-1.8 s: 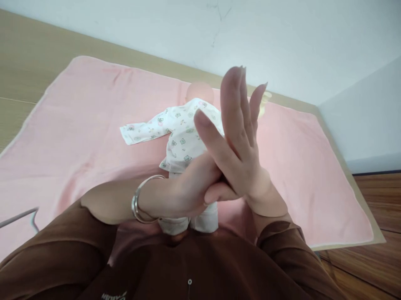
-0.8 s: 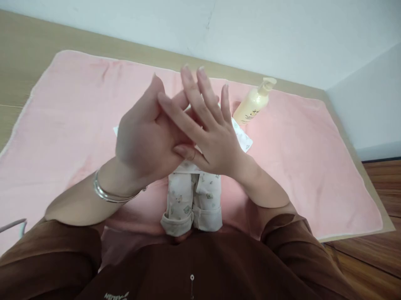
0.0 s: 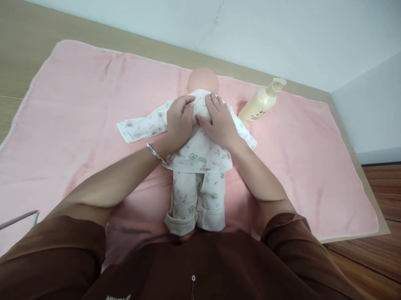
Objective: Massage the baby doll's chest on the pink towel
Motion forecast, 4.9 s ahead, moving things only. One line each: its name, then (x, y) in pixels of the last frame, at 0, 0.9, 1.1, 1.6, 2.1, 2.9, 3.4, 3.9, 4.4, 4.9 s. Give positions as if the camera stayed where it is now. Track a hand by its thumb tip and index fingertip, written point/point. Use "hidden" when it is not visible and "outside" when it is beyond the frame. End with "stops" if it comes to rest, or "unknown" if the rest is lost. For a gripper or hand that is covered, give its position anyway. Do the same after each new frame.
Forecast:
left hand: (190, 102)/(195, 101) (186, 104)/(195, 102) (187, 107)/(194, 101) (200, 113)/(199, 101) (201, 117)/(201, 103) (195, 110)/(195, 103) unknown
right hand: (199, 120)/(202, 99) (200, 113)/(203, 96) (198, 125)/(201, 106) (208, 110)/(210, 96) (208, 109)/(208, 97) (205, 121)/(209, 107) (202, 122)/(205, 104) (204, 112)/(211, 97) (202, 121)/(205, 108) (204, 120)/(206, 109)

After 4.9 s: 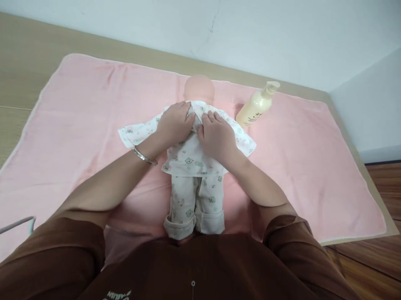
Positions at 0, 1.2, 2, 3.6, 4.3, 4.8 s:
right hand: (200, 123)/(203, 113) (201, 117)/(205, 107) (201, 121)/(200, 107) (203, 117)/(203, 108) (203, 111)/(201, 88) (200, 119)/(198, 104)

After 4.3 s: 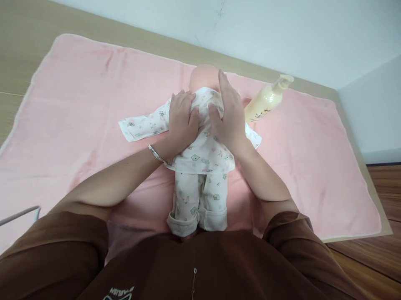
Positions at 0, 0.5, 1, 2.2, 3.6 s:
baby doll in white patterned pajamas: (201, 150) (199, 150) (200, 149) (212, 154) (212, 154)
yellow lotion pump bottle: (266, 101) (266, 101) (266, 101) (259, 108) (276, 96)
left hand: (198, 104)/(197, 95) (198, 105)/(197, 98) (200, 106)/(198, 99) (260, 40)/(275, 68) (197, 64)/(248, 74)
right hand: (209, 105)/(209, 79) (206, 113)/(204, 98) (206, 112)/(206, 92) (281, 89)/(276, 70) (234, 74)/(248, 43)

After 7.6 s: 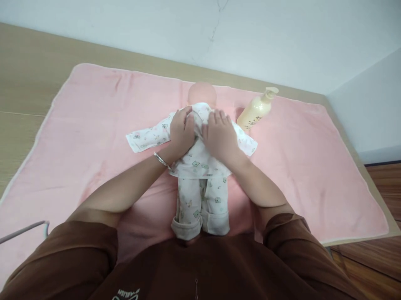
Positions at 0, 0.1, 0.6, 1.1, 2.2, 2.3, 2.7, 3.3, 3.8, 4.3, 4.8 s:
left hand: (190, 114)/(194, 110) (189, 113)/(194, 109) (189, 112)/(189, 108) (196, 116)/(196, 112) (195, 118)/(194, 109) (197, 117)/(196, 109) (202, 123)/(201, 111) (201, 122)/(199, 115) (200, 123)/(195, 113) (197, 120)/(195, 117) (197, 115)/(195, 114)
right hand: (203, 125)/(208, 112) (197, 132)/(193, 117) (198, 135)/(190, 119) (204, 128)/(209, 115) (203, 128)/(207, 114) (204, 123)/(209, 111) (204, 121)/(211, 105) (206, 118)/(211, 111) (206, 120)/(210, 116) (206, 120)/(208, 117) (204, 121)/(206, 115)

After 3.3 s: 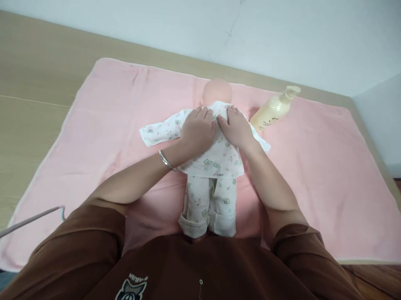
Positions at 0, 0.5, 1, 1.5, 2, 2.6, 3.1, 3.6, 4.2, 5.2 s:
right hand: (220, 116)/(225, 110) (220, 119)/(223, 115) (220, 118)/(222, 116) (218, 119)/(220, 113) (218, 117)/(222, 116) (220, 116)/(221, 119) (220, 117)/(221, 120) (220, 118)/(221, 121) (219, 115)/(223, 111) (217, 116)/(220, 101)

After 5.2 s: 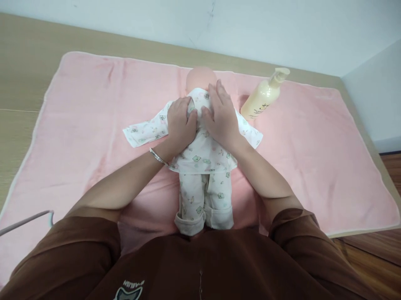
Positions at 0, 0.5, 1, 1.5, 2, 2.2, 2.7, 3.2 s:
yellow lotion pump bottle: (263, 97) (263, 97) (263, 97) (263, 97) (252, 107) (252, 104) (261, 101) (256, 101)
left hand: (195, 104)/(192, 99) (197, 113)/(198, 100) (209, 126)/(204, 108) (252, 42)/(270, 54) (235, 52)/(265, 62) (242, 49)/(256, 69) (253, 49)/(264, 65) (214, 74)/(238, 85)
right hand: (204, 108)/(205, 91) (205, 113)/(201, 93) (240, 86)/(232, 63) (280, 68)/(268, 68) (267, 66)/(260, 77) (269, 70)/(262, 78) (284, 79)/(271, 71) (271, 85)/(264, 75)

